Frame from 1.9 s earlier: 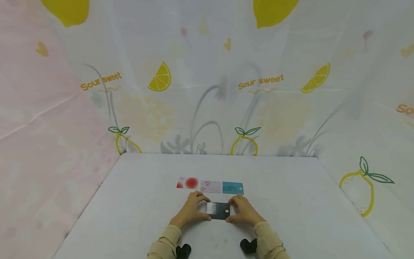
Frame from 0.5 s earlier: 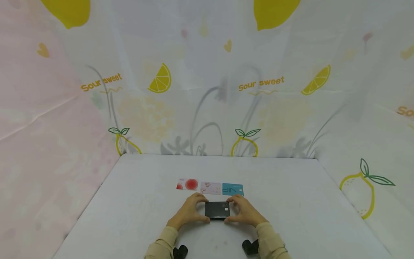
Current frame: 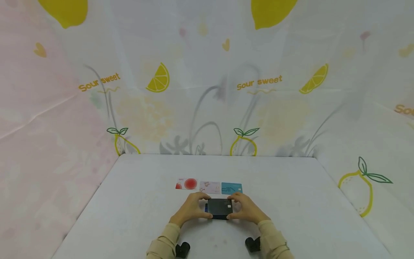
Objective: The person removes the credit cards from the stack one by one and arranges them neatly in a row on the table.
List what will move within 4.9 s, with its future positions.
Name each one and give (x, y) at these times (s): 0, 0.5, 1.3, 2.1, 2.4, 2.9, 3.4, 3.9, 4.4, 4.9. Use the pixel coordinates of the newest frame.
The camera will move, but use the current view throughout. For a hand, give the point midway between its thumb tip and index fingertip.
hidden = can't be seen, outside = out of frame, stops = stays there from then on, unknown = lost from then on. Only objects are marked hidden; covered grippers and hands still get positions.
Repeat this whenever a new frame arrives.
black credit card: (220, 207) (224, 205) (232, 202) (240, 198) (243, 197) (247, 194) (251, 190) (254, 189) stops
left hand: (209, 209) (213, 206) (220, 204) (228, 199) (231, 198) (235, 195) (240, 191) (243, 190) (245, 189) (245, 187)
right hand: (222, 209) (228, 207) (235, 204) (244, 200) (246, 198) (251, 196) (255, 192) (258, 191) stops

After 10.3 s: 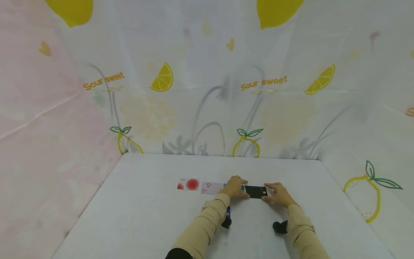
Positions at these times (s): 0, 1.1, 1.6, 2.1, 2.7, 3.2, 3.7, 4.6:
left hand: (246, 191) (248, 190) (246, 192) (247, 195) (244, 200) (237, 202) (226, 203) (213, 208)
right hand: (260, 193) (260, 191) (257, 192) (254, 195) (248, 200) (242, 203) (232, 206) (220, 215)

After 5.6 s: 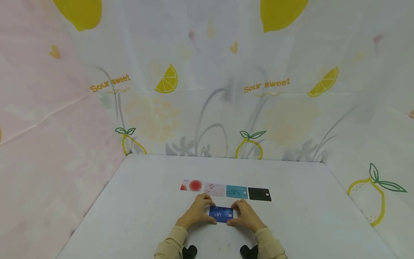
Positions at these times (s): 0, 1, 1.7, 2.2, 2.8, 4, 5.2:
dark blue credit card: (221, 214) (220, 215) (220, 215) (221, 213) (226, 213) (237, 209) (251, 206)
left hand: (213, 216) (213, 216) (212, 217) (212, 214) (215, 214) (226, 211) (239, 207)
right hand: (226, 217) (226, 219) (226, 216) (224, 215) (228, 214) (239, 211) (254, 208)

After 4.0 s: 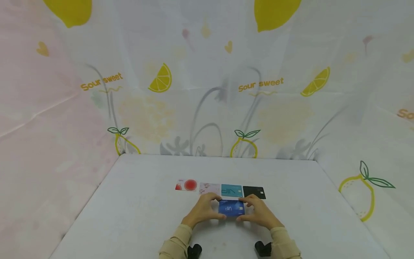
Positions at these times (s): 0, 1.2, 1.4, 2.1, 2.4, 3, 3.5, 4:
dark blue credit card: (232, 209) (245, 205) (248, 205) (253, 203) (256, 203) (260, 201) (265, 197) (268, 194)
left hand: (221, 210) (234, 206) (237, 206) (242, 204) (245, 204) (249, 202) (254, 198) (258, 196)
right hand: (234, 210) (249, 207) (251, 206) (257, 205) (259, 205) (263, 203) (268, 200) (272, 196)

